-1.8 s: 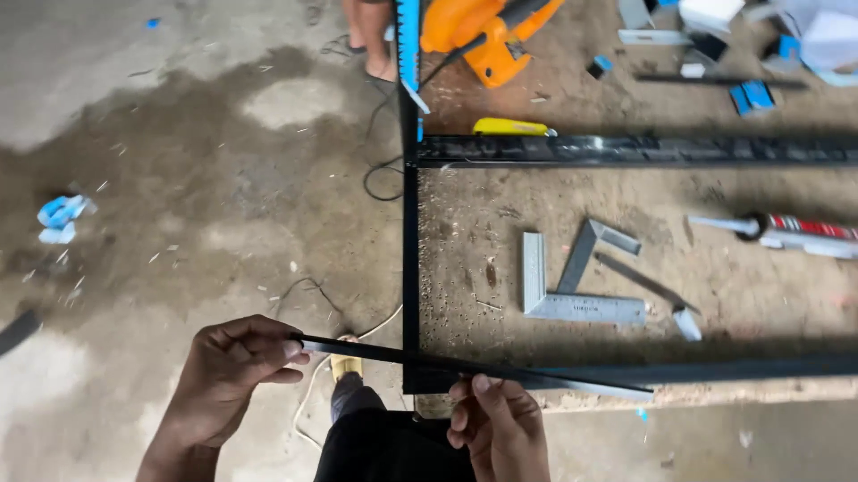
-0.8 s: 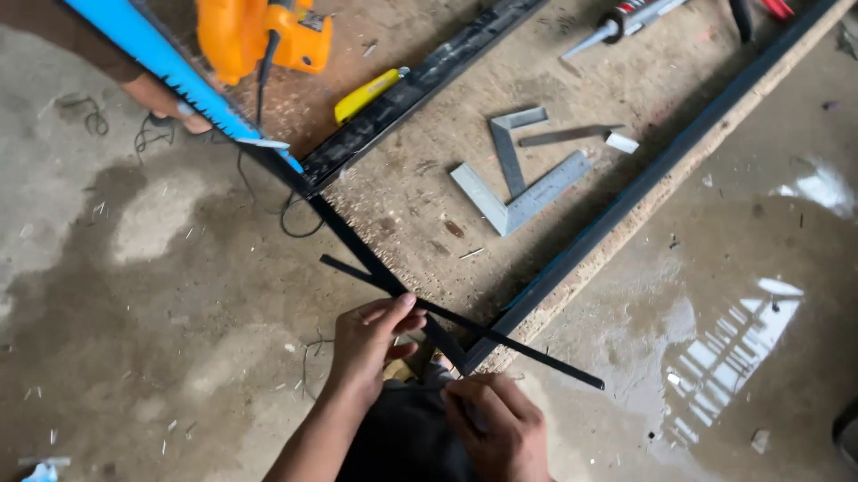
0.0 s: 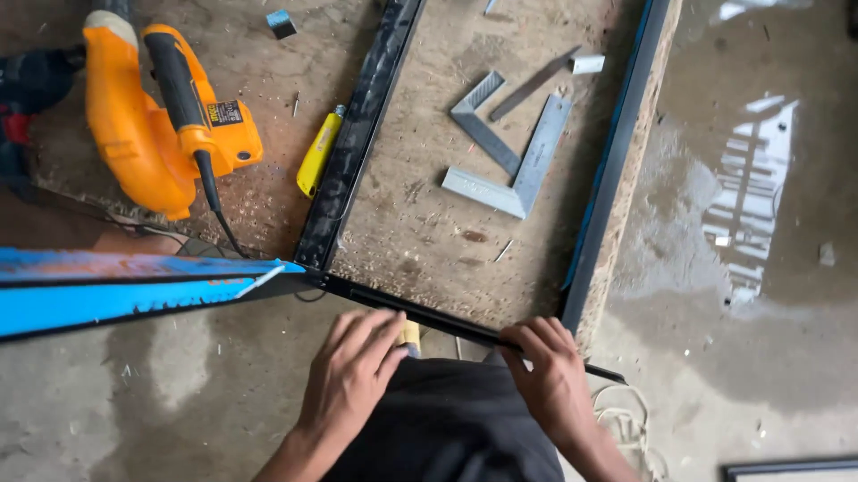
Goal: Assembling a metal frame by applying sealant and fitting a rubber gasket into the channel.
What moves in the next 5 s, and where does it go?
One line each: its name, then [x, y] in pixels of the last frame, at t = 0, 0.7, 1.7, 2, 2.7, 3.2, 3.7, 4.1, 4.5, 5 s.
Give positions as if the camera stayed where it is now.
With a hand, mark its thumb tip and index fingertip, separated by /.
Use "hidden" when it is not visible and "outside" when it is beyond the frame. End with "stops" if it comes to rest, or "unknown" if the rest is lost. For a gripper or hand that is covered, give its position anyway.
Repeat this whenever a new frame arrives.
thin black gasket strip: [472, 332] [440, 321] [434, 319] [431, 318] [427, 317] [427, 315] [427, 316] stops
left hand: [407, 349]/[403, 319] [373, 303]/[386, 295] [345, 333]/[341, 296] [340, 332]/[340, 294] [336, 322]/[336, 288] [335, 319]/[335, 288] [334, 321]/[335, 287] [334, 321]/[337, 287] [334, 339]/[324, 308] [406, 368]/[402, 357]
right hand: [497, 346]/[502, 337] [466, 333]/[467, 327] [436, 330]/[439, 320] [441, 328]/[441, 322] [445, 320]/[445, 317] [448, 320]/[446, 316] [448, 318]/[446, 315] [445, 328]/[453, 312] [600, 383]/[601, 368] [646, 308]/[640, 299]

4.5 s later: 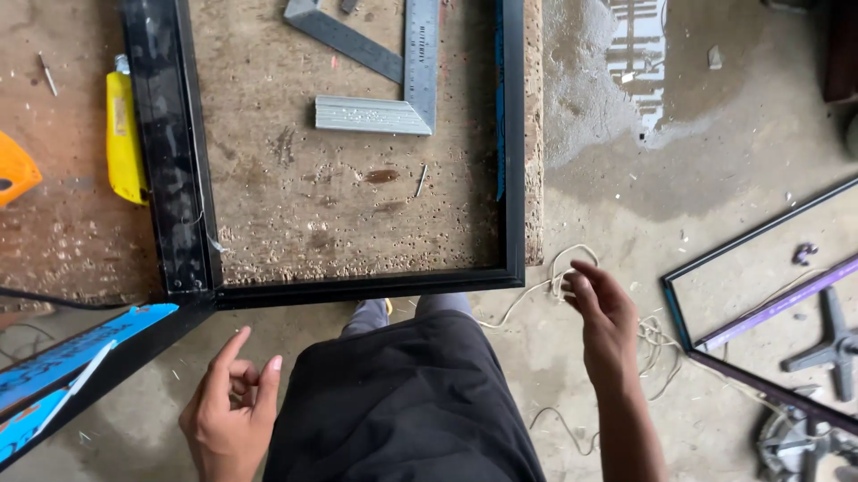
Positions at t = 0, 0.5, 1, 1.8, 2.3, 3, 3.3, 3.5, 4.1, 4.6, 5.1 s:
thin black gasket strip: [369, 285] [369, 285] [369, 285] [398, 255] stops
left hand: [274, 355]/[244, 328] [372, 344]/[363, 330] [492, 289]/[460, 285] [501, 248]/[480, 252] stops
right hand: [571, 279]/[567, 263] [598, 186]/[588, 178] [509, 170]/[495, 167] [282, 265]/[274, 254] [283, 265]/[273, 254] [280, 259]/[280, 252] stops

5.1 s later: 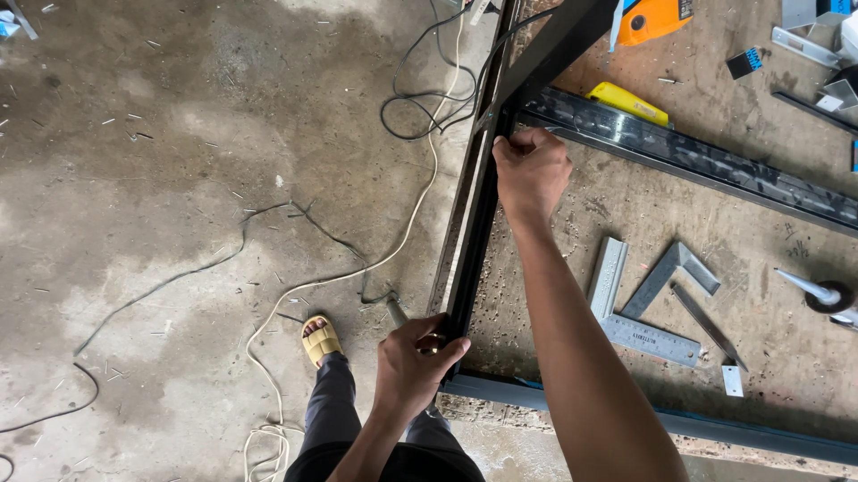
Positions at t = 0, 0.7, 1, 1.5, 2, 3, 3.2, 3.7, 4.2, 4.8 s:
left hand: [467, 341]/[448, 316] [465, 341]/[446, 317] [465, 342]/[448, 318] [465, 344]/[446, 319] [465, 342]/[452, 321] [521, 111]/[500, 102] [519, 110]/[500, 99] [520, 111]/[495, 95] stops
right hand: [501, 142]/[506, 143] [503, 146]/[506, 143] [500, 145]/[506, 144] [499, 145]/[507, 144] [509, 139]/[515, 140] [477, 210]/[493, 203] stops

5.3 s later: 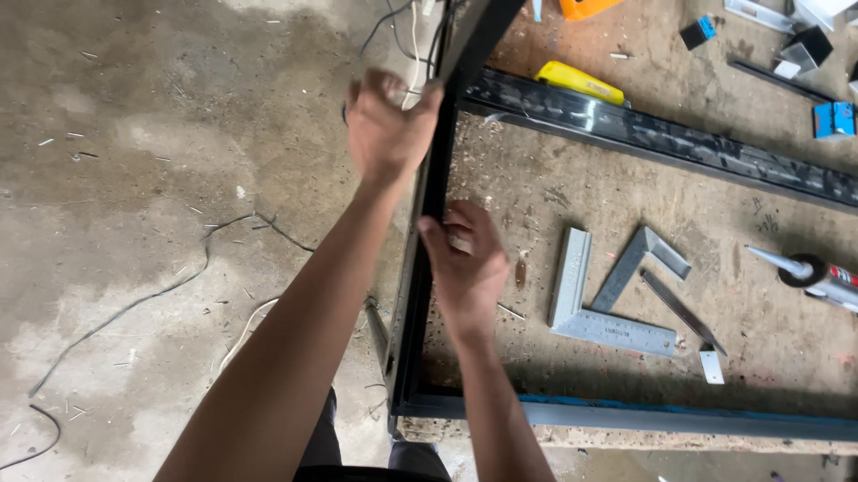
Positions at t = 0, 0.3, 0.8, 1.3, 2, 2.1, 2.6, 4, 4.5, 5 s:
thin black gasket strip: [428, 244] [431, 250] [433, 256] [434, 257] [439, 258] [439, 257] [440, 258] [436, 253] stops
left hand: [434, 92]/[403, 89] [438, 174]/[424, 166] [450, 195]/[436, 183] [450, 193]/[431, 182] [448, 192]/[428, 180] [447, 191]/[429, 179] [445, 192]/[428, 180] [445, 196]/[429, 180] [448, 196]/[434, 179] [455, 202]/[431, 183]
right hand: [427, 223]/[454, 206] [469, 149]/[472, 148] [445, 127]/[464, 126] [443, 129]/[459, 129] [453, 134]/[461, 130] [452, 135]/[460, 131] [453, 135]/[462, 133] [452, 130]/[461, 126] [450, 122]/[472, 124] [478, 119]/[484, 123]

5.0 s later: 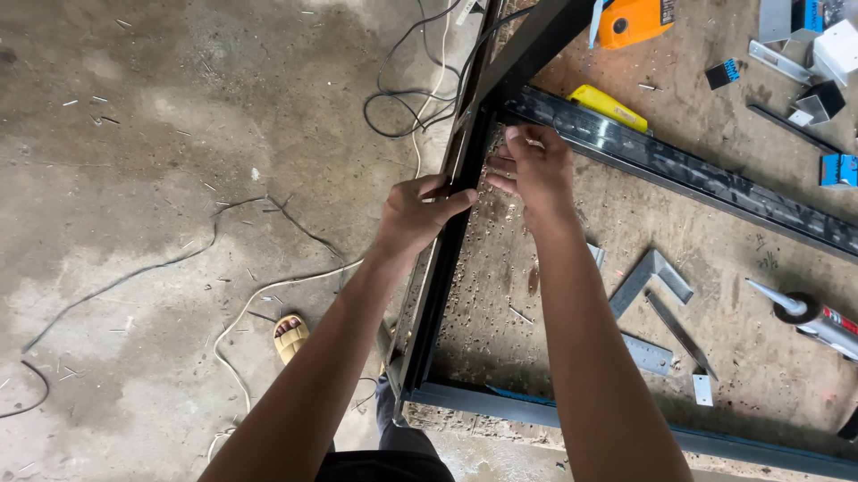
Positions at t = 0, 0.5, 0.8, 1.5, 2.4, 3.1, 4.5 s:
left hand: [482, 200]/[459, 181] [462, 248]/[441, 225] [465, 249]/[448, 228] [460, 246]/[445, 228] [204, 436]/[206, 420] [358, 211]/[371, 208] [485, 110]/[492, 119]
right hand: [510, 125]/[514, 130] [481, 130]/[492, 135] [482, 129]/[489, 133] [476, 126]/[496, 136] outside/[411, 476] [419, 463]/[422, 471] [427, 358]/[448, 359]

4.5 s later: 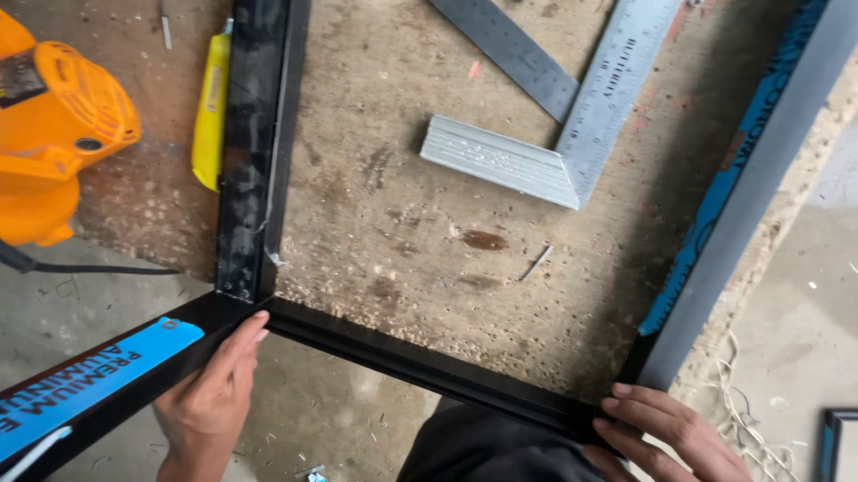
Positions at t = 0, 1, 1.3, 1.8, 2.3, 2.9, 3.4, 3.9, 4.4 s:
thin black gasket strip: [429, 374] [406, 364] [413, 367] [393, 379] [376, 364] [385, 349] [337, 350] [345, 345] [344, 346]
left hand: [252, 326]/[261, 317] [223, 313]/[253, 312] [245, 310]/[256, 311] [240, 387]/[229, 365] [251, 320]/[278, 310] [266, 310]/[280, 303] [252, 323]/[272, 312] [260, 316]/[278, 308] [260, 319]/[276, 310]
right hand: [581, 449]/[588, 419] [586, 449]/[598, 440] [589, 455]/[605, 448] outside/[576, 445] [361, 366]/[359, 342] [362, 352]/[360, 326] [305, 377]/[297, 360] [310, 366]/[309, 355] [312, 367]/[311, 360]

